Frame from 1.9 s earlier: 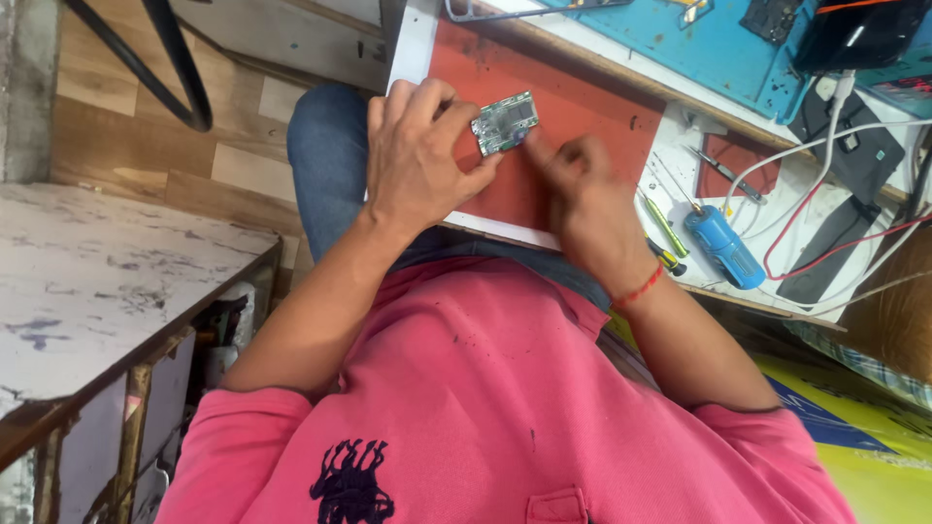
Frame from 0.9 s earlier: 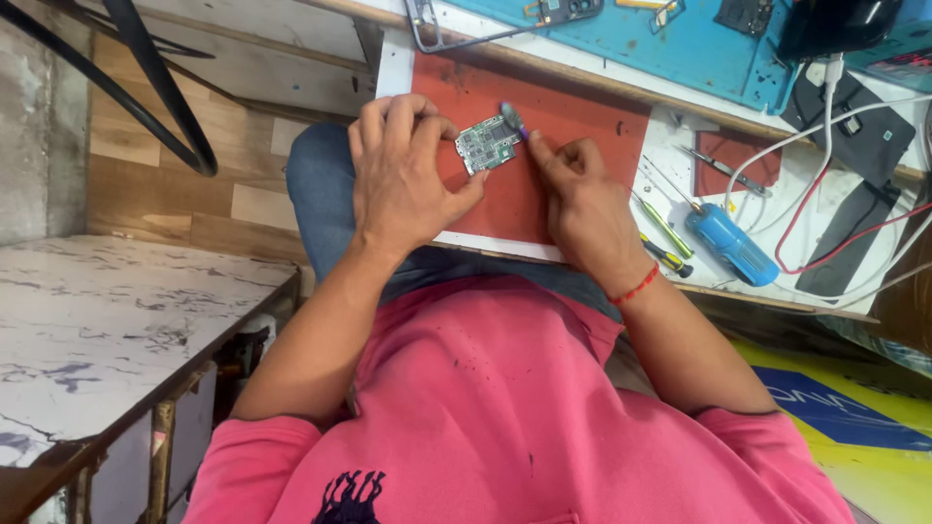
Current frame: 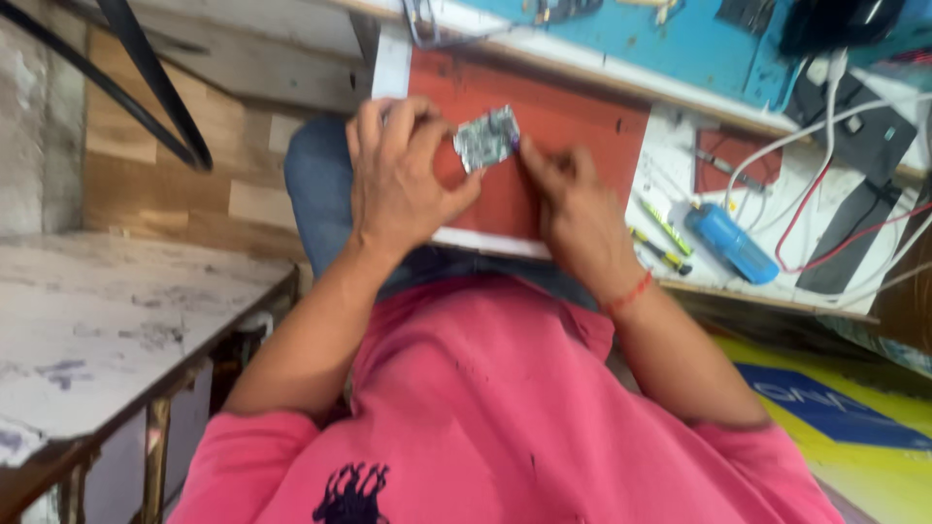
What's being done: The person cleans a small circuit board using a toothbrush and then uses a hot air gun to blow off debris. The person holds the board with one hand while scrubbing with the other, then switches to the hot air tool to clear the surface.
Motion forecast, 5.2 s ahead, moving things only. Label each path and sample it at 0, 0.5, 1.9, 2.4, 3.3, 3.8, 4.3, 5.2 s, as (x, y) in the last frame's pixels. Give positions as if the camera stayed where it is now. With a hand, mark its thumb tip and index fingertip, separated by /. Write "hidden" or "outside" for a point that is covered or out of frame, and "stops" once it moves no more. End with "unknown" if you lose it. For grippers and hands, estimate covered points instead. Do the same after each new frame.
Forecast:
purple toothbrush: (510, 138) (518, 128) (471, 137) (527, 109) (492, 143) (509, 117) (495, 127) (491, 121)
left hand: (478, 166)/(451, 132) (480, 177)/(454, 134) (474, 174)/(450, 126) (475, 172)/(455, 129) (470, 186)/(439, 146) (471, 180)/(441, 140) (478, 180)/(450, 138) (470, 180)/(448, 142)
right hand: (558, 186)/(526, 132) (551, 178)/(528, 132) (529, 194)/(492, 147) (560, 171)/(536, 121) (535, 199)/(505, 159) (546, 175)/(521, 133) (545, 190)/(512, 144) (542, 190)/(511, 141)

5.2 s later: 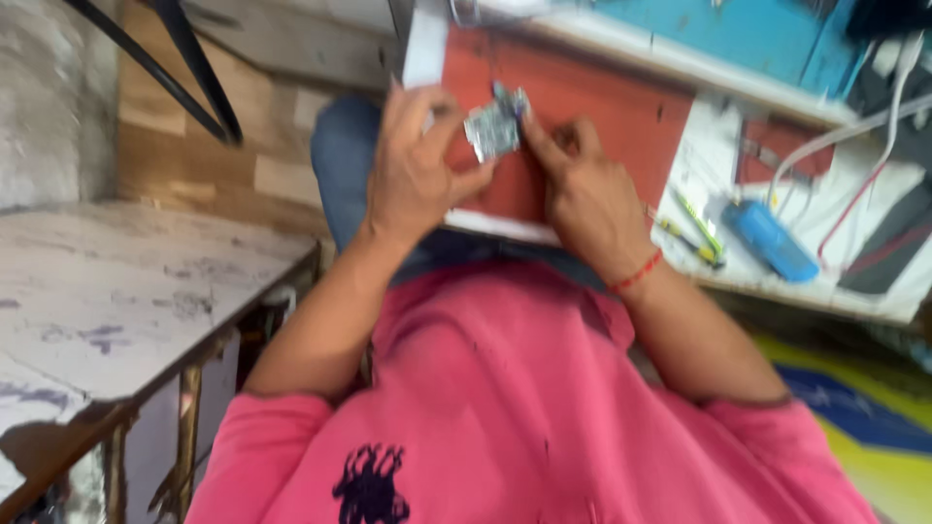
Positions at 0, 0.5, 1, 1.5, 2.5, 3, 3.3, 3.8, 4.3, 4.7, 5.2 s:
purple toothbrush: (511, 105) (512, 114) (516, 126) (509, 119) (496, 136) (502, 140) (526, 111) (532, 105) (530, 106) (519, 119) (531, 101)
left hand: (487, 167)/(465, 128) (487, 171)/(461, 132) (484, 175)/(458, 140) (482, 164)/(440, 135) (488, 164)/(466, 123) stops
right hand: (564, 178)/(532, 126) (568, 187)/(531, 135) (566, 187)/(535, 139) (556, 188)/(525, 131) (546, 182)/(512, 140) (556, 181)/(513, 140) (573, 169)/(540, 126) (568, 172)/(545, 123) (569, 168)/(543, 123) (563, 173)/(535, 130) (572, 165)/(548, 120)

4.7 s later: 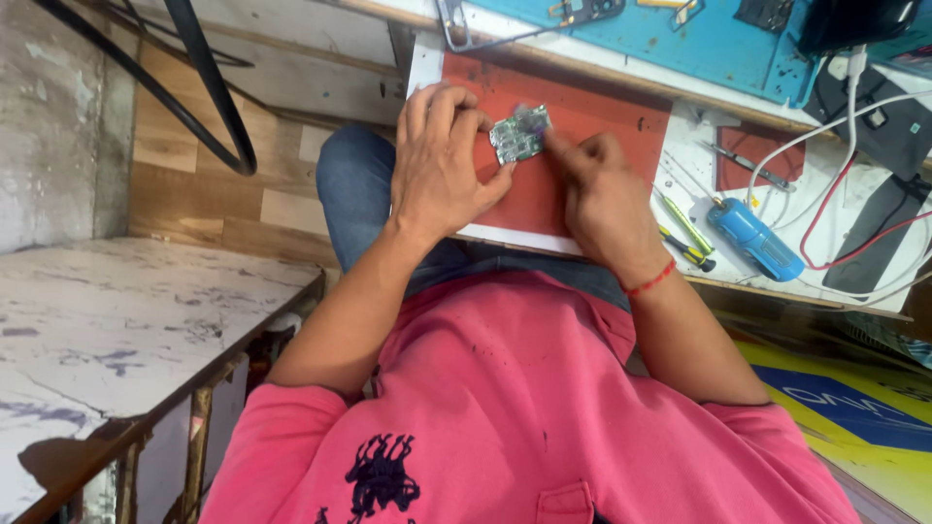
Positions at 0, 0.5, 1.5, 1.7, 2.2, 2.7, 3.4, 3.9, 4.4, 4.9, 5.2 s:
small green circuit board: (520, 135) (521, 132) (519, 124) (521, 129) (523, 130) (523, 134) (524, 111) (521, 133) stops
purple toothbrush: (533, 124) (544, 107) (536, 130) (538, 108) (541, 126) (519, 143) (541, 98) (514, 145) (509, 148) (512, 142) (534, 121)
right hand: (573, 173)/(548, 134) (582, 166)/(560, 124) (577, 184)/(550, 140) (579, 169)/(548, 124) (577, 186)/(553, 137) (567, 188)/(532, 147) (575, 161)/(553, 118) (559, 189)/(526, 150) (551, 186)/(519, 149) (557, 183)/(524, 146) (573, 170)/(548, 130)

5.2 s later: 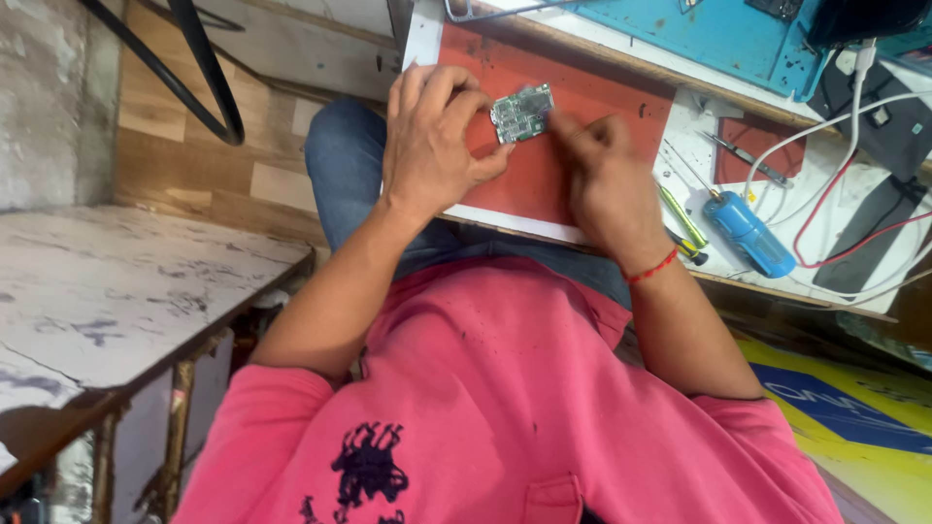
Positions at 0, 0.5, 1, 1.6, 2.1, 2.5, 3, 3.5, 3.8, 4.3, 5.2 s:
small green circuit board: (521, 115) (521, 117) (524, 119) (526, 119) (532, 114) (531, 127) (530, 116) (530, 115) (532, 116) (539, 125) (522, 124)
purple toothbrush: (539, 105) (536, 104) (546, 104) (529, 119) (517, 128) (521, 140) (528, 139) (507, 110) (521, 134) (527, 142) (507, 142)
left hand: (505, 145)/(486, 107) (505, 145)/(484, 109) (508, 145)/(489, 100) (507, 153)/(490, 114) (509, 159)/(493, 123) (508, 155)/(493, 113) (507, 154)/(489, 99) (510, 164)/(495, 113) (523, 163)/(507, 109) (514, 156)/(503, 113) (498, 158)/(482, 117)
right hand: (576, 157)/(552, 115) (574, 155)/(548, 114) (577, 159)/(559, 112) (564, 174)/(538, 131) (566, 184)/(532, 143) (569, 187)/(533, 143) (576, 197)/(541, 140) (543, 174)/(520, 125) (573, 201)/(540, 154) (582, 190)/(544, 145) (559, 173)/(523, 138)

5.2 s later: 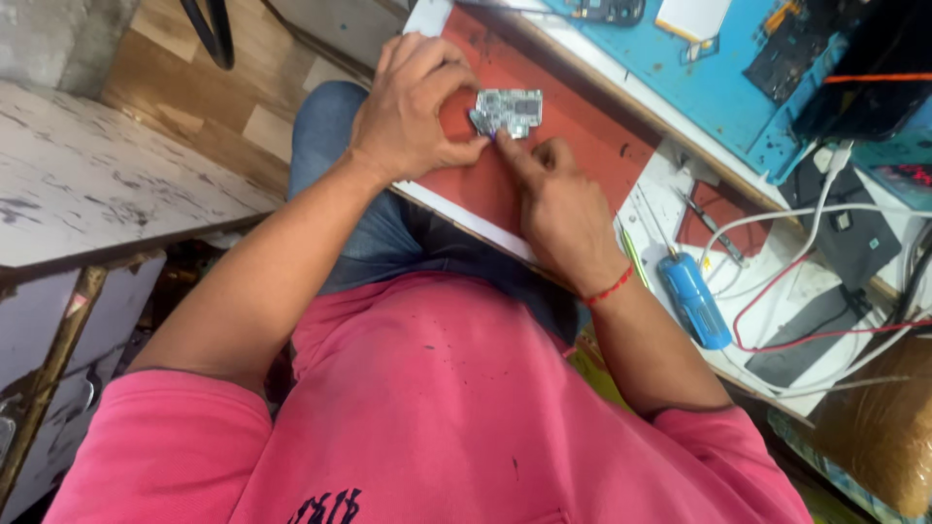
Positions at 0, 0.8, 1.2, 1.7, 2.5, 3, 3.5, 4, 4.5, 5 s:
small green circuit board: (507, 112) (504, 117) (503, 116) (500, 134) (509, 123) (513, 120) (515, 112) (522, 109) (525, 100) (510, 110)
purple toothbrush: (488, 127) (529, 109) (513, 108) (521, 132) (509, 127) (504, 137) (506, 121) (523, 117) (552, 83) (537, 88)
left hand: (475, 141)/(468, 92) (487, 146)/(472, 97) (488, 142)/(472, 97) (487, 152)/(478, 100) (488, 151)/(472, 101) (488, 144)/(472, 101) (490, 143)/(476, 103) (499, 133)/(494, 76) (495, 144)/(487, 96) (488, 141)/(480, 91)
right hand: (531, 173)/(504, 128) (538, 169)/(534, 121) (539, 173)/(525, 119) (537, 182)/(530, 140) (536, 188)/(520, 133) (527, 188)/(516, 142) (538, 182)/(518, 127) (554, 175)/(534, 121) (565, 155)/(558, 113) (557, 157)/(545, 110)

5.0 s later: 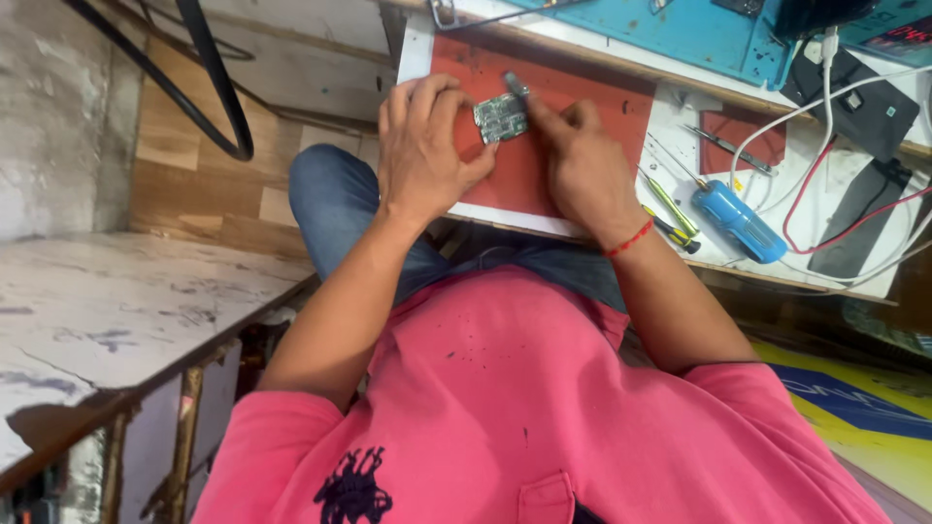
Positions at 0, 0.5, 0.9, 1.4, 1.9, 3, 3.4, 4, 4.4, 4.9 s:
purple toothbrush: (520, 90) (508, 119) (531, 100) (534, 99) (504, 132) (525, 91) (509, 139) (521, 112) (507, 132) (518, 121)
right hand: (556, 145)/(533, 107) (554, 167)/(521, 123) (557, 146)/(541, 104) (566, 155)/(547, 111) (545, 170)/(514, 134) (552, 146)/(539, 109) (547, 187)/(515, 141) (559, 163)/(532, 126) (543, 175)/(517, 135) (558, 173)/(531, 127)

